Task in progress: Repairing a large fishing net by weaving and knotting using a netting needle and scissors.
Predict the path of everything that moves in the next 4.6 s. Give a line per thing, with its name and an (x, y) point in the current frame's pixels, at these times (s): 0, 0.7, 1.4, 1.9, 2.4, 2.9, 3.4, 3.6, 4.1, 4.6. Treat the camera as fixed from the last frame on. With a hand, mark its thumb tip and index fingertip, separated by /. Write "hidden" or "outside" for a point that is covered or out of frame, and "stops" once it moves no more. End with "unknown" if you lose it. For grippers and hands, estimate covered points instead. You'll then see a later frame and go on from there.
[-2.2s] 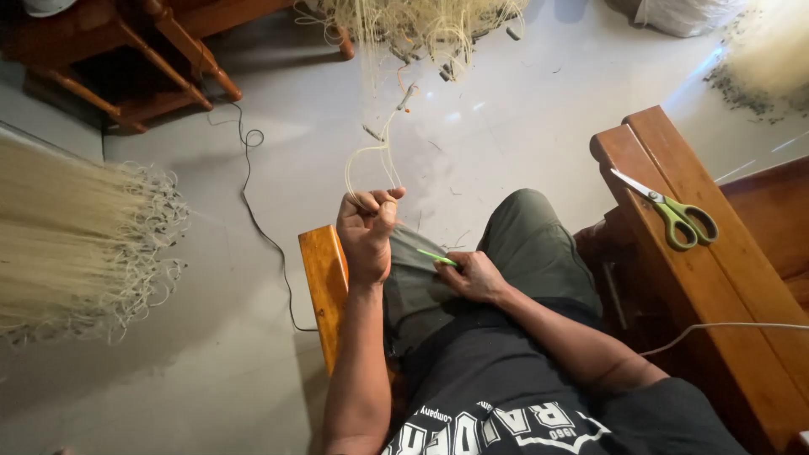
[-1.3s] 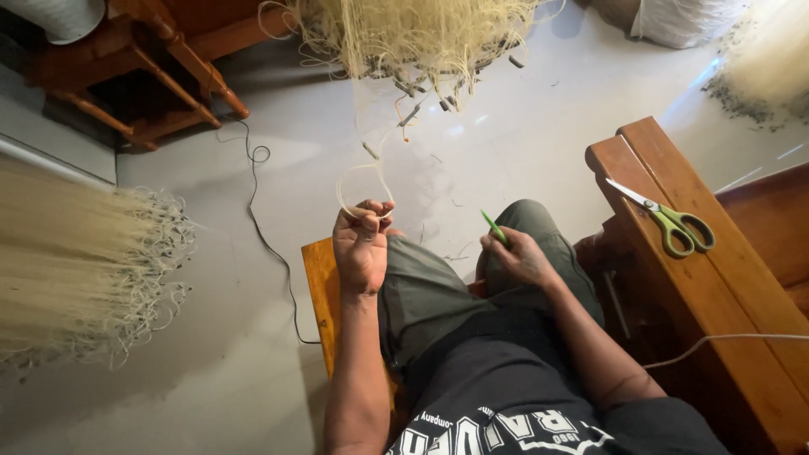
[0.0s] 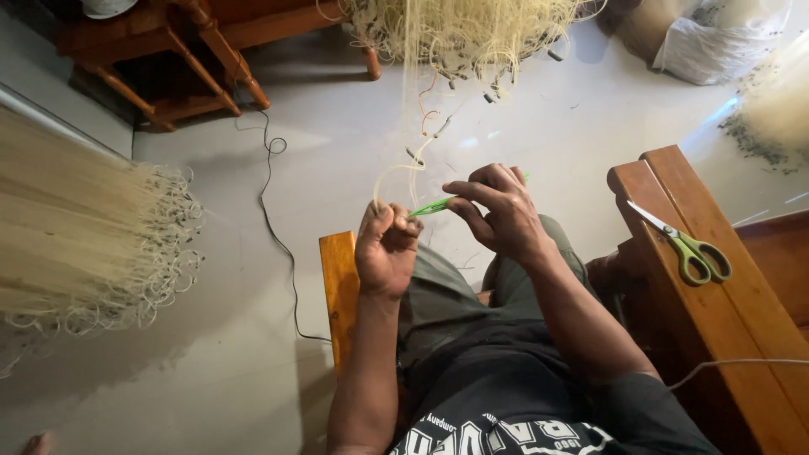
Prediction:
green plastic netting needle: (450, 201) (559, 279) (497, 281) (471, 306) (542, 298) (477, 215) (429, 217) (428, 223) (441, 290) (492, 253)
pale yellow fishing net with weighted edge cord: (407, 166) (416, 162) (383, 166) (388, 168) (371, 163) (385, 168) (404, 169) (416, 171) (412, 169) (372, 166)
left hand: (387, 210)/(382, 222) (408, 206)/(406, 218) (370, 207)/(373, 219) (409, 209)/(380, 234) (404, 212)/(369, 221) (365, 202)/(369, 223) (392, 210)/(392, 225) (404, 212)/(403, 227) (400, 208)/(400, 224) (343, 207)/(358, 222)
right hand: (447, 205)/(447, 191) (504, 262)/(487, 252) (485, 289)/(489, 304) (470, 313)/(485, 317) (535, 308)/(542, 324) (482, 217)/(474, 192) (434, 209)/(436, 205) (432, 231)/(438, 202) (424, 260)/(433, 260) (482, 268)/(484, 253)

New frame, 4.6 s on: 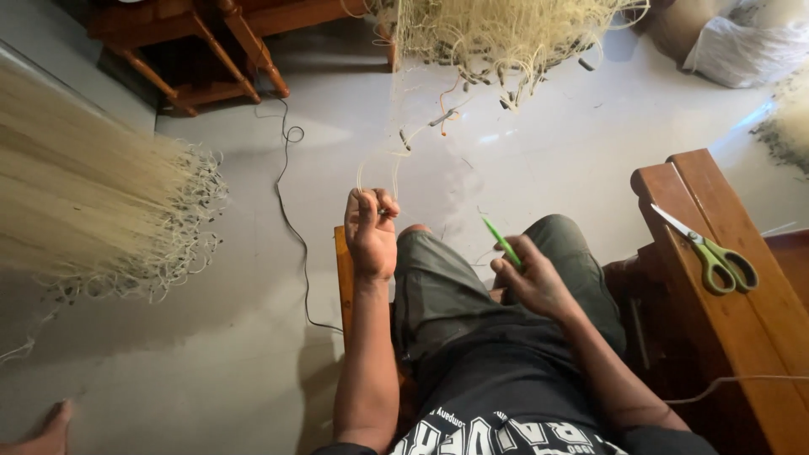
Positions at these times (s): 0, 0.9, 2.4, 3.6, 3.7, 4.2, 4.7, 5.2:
green plastic netting needle: (506, 248) (508, 267) (489, 195) (522, 218) (556, 249) (529, 306) (441, 266) (438, 243)
pale yellow fishing net with weighted edge cord: (389, 154) (415, 153) (476, 160) (474, 157) (461, 153) (431, 152) (416, 150) (419, 146)
left hand: (359, 194)/(373, 210) (395, 199)/(403, 213) (457, 256)/(478, 222) (461, 262)/(471, 213) (466, 260)/(465, 209) (450, 228)/(427, 204) (442, 219)/(411, 200) (439, 219)/(413, 199)
right hand: (494, 262)/(497, 248) (498, 274)/(499, 283) (516, 207)/(521, 180) (502, 219)/(512, 205) (532, 252)/(543, 237) (547, 329)/(523, 317) (450, 271)/(440, 269) (445, 248)/(434, 245)

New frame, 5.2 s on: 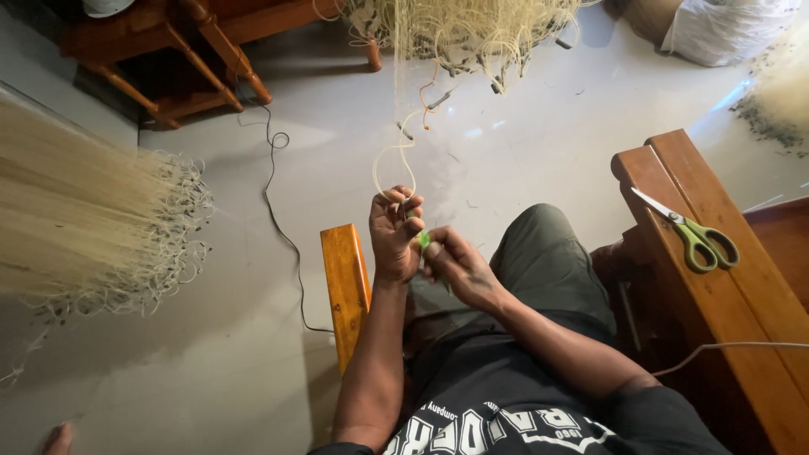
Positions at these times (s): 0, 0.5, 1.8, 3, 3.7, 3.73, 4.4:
green plastic netting needle: (425, 241) (478, 207) (496, 239) (475, 355) (534, 276) (534, 277) (522, 279)
pale yellow fishing net with weighted edge cord: (399, 147) (413, 152) (384, 154) stops
left hand: (424, 217)/(397, 199) (418, 210)/(415, 205) (394, 206)/(390, 200) (386, 207)/(381, 202) (380, 209)/(379, 203) (380, 208)/(379, 203) (386, 206)/(383, 202)
right hand: (432, 246)/(421, 244) (488, 204)/(480, 186) (482, 255)/(486, 233) (473, 351)/(450, 351) (515, 283)/(520, 300) (513, 285)/(520, 302) (507, 286)/(524, 305)

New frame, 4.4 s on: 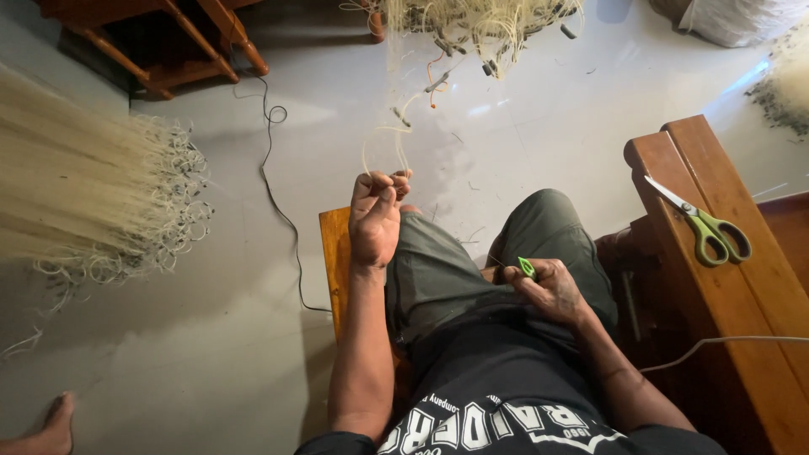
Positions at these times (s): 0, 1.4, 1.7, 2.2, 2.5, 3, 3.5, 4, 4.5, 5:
green plastic netting needle: (526, 267) (617, 257) (555, 349) (483, 172) (469, 173) (476, 169) (463, 174) (417, 249) (468, 245) (451, 276)
pale yellow fishing net with weighted edge cord: (392, 130) (391, 130) (385, 129) (399, 134) (410, 135) (420, 135) (425, 137) (417, 137) (357, 140) (362, 142)
left hand: (388, 189)/(385, 184) (401, 188)/(392, 188) (421, 202)/(394, 188) (389, 191)/(394, 195) (396, 194)/(404, 198) (401, 191)/(416, 200) (405, 191)/(417, 198) (401, 190)/(410, 191) (332, 198)/(347, 191) (358, 195)/(352, 194)
right hand: (509, 274)/(526, 293) (571, 247)/(578, 288) (518, 355)/(528, 357) (468, 175)/(463, 165) (447, 179)/(450, 174) (459, 173)/(470, 153) (451, 182)/(458, 158) (420, 257)/(426, 261) (458, 258)/(447, 254) (449, 291)/(460, 304)

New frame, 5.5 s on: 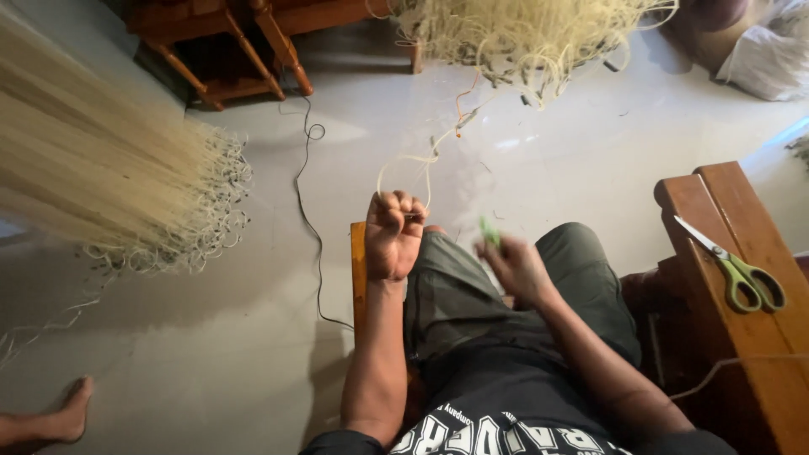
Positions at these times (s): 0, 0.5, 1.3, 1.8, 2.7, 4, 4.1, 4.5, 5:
green plastic netting needle: (489, 235) (451, 166) (485, 158) (506, 170) (451, 204) (665, 273) (618, 226) (462, 338) (456, 237)
pale yellow fishing net with weighted edge cord: (416, 158) (400, 168) (394, 178) (384, 170) (409, 166) stops
left hand: (399, 214)/(392, 214) (369, 241)/(366, 231) (344, 246)/(344, 235) (363, 241)/(366, 232) (405, 224)/(389, 217) (400, 212)/(390, 212) (399, 213)/(385, 213) (412, 219)/(388, 214) (379, 227)/(387, 214)
right hand: (481, 245)/(482, 259) (418, 157)/(415, 165) (468, 140)/(456, 145) (493, 155)/(481, 163) (453, 201)/(452, 194) (585, 253)/(630, 247) (594, 257)/(592, 242) (467, 343)/(448, 333) (470, 241)/(462, 241)

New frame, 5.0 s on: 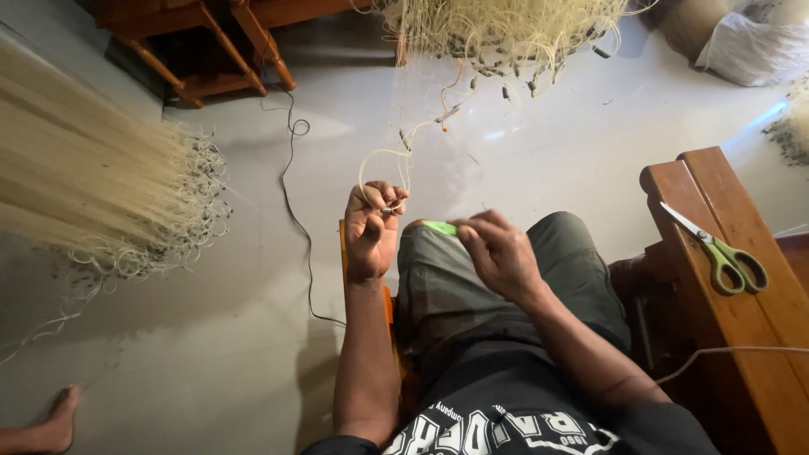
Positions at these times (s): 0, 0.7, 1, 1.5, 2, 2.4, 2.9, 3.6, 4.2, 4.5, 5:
green plastic netting needle: (446, 229) (444, 220) (602, 263) (465, 300) (431, 309) (439, 312) (464, 300) (471, 317) (473, 185) (425, 209) (508, 238)
pale yellow fishing net with weighted edge cord: (393, 153) (408, 151) (400, 156) (394, 154) (416, 152) (417, 155) (403, 142) (409, 141) (415, 143) (437, 147) (419, 142)
left hand: (368, 221)/(376, 207) (401, 213)/(394, 208) (400, 212)/(383, 208) (398, 209)/(381, 207) (424, 216)/(405, 212) (422, 212)/(403, 211) (400, 202)/(396, 192) (411, 200)/(400, 203) (398, 191)/(404, 204) (425, 201)/(426, 206) (427, 193)/(429, 201)
right hand: (461, 232)/(452, 232) (445, 230)/(440, 207) (528, 249)/(532, 241) (463, 303)/(450, 292) (440, 315)/(424, 304) (449, 319)/(435, 309) (464, 308)/(457, 305) (482, 353)/(448, 302) (464, 186)/(468, 178) (436, 219)/(444, 189) (503, 233)/(488, 222)

